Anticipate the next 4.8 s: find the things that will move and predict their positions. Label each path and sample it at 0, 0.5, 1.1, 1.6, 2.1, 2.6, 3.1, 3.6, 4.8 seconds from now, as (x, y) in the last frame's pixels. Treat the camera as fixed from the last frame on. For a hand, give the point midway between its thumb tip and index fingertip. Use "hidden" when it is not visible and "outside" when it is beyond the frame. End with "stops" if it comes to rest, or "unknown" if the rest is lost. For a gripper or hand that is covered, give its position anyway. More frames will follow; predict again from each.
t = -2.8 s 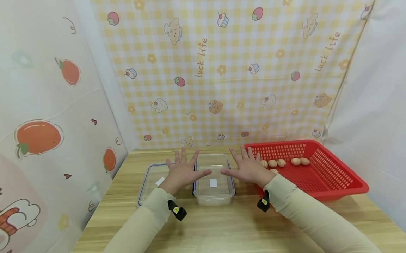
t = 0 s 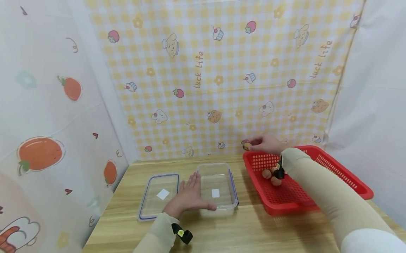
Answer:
walnut: (247, 146) (230, 147) (213, 160) (210, 168) (207, 173) (205, 176) stops
right hand: (246, 147) (229, 148) (212, 163) (208, 170) (205, 176) (203, 179) (204, 179) (217, 159) (265, 169)

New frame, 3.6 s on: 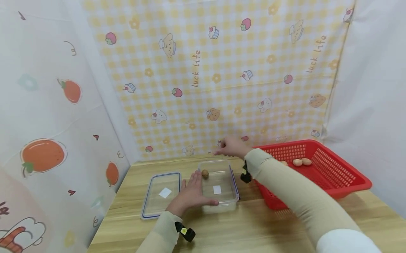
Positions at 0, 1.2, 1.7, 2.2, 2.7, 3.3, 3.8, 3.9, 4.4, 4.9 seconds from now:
walnut: hidden (267, 170) (267, 169) (263, 158) (249, 146) (224, 147) (213, 157) (211, 160) (208, 171) (207, 175)
right hand: (216, 156) (264, 165) (264, 169) (261, 159) (246, 146) (222, 148) (210, 157) (208, 159) (207, 171) (206, 177)

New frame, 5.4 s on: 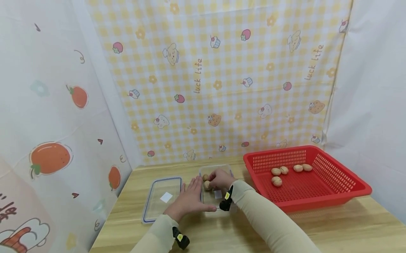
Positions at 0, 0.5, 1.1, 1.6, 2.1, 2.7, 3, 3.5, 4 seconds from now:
right hand: (206, 187) (206, 186) (205, 184) (215, 161) (243, 149) (267, 160) (270, 167) (276, 180) (277, 183)

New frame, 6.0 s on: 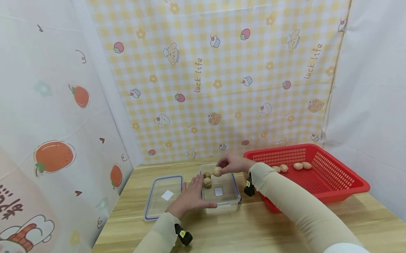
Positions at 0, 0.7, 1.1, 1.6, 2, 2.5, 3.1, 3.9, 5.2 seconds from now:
walnut: (217, 171) (210, 183) (208, 189) stops
walnut: (276, 169) (276, 169) (276, 169) (276, 169) (276, 169) (276, 169) (276, 169) (275, 168) (255, 153)
right hand: (215, 173) (208, 186) (207, 189) (207, 188) (210, 171) (237, 152) (270, 156) (272, 168) (251, 154)

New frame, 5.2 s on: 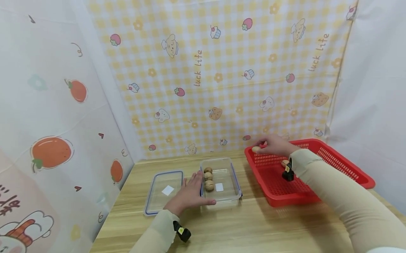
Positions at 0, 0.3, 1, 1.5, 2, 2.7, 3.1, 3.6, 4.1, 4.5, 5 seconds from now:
walnut: (256, 149) (246, 150) (219, 168) (209, 183) (209, 189) stops
right hand: (253, 150) (242, 152) (215, 169) (206, 183) (205, 191) (204, 180) (228, 149) (265, 143) (282, 155) (282, 164) (282, 160)

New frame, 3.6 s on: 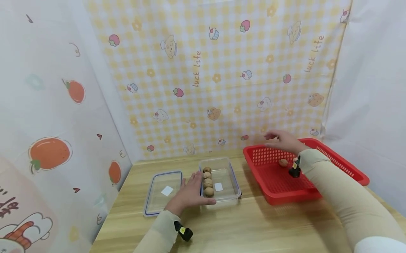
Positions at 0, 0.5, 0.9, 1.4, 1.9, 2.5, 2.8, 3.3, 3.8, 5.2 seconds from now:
walnut: (283, 162) (283, 162) (282, 162) (281, 157) (267, 143) (240, 142) (231, 146) (219, 153) (214, 164) (214, 170)
right hand: (263, 142) (279, 154) (279, 163) (279, 159) (265, 145) (239, 144) (229, 147) (217, 154) (215, 165) (212, 168)

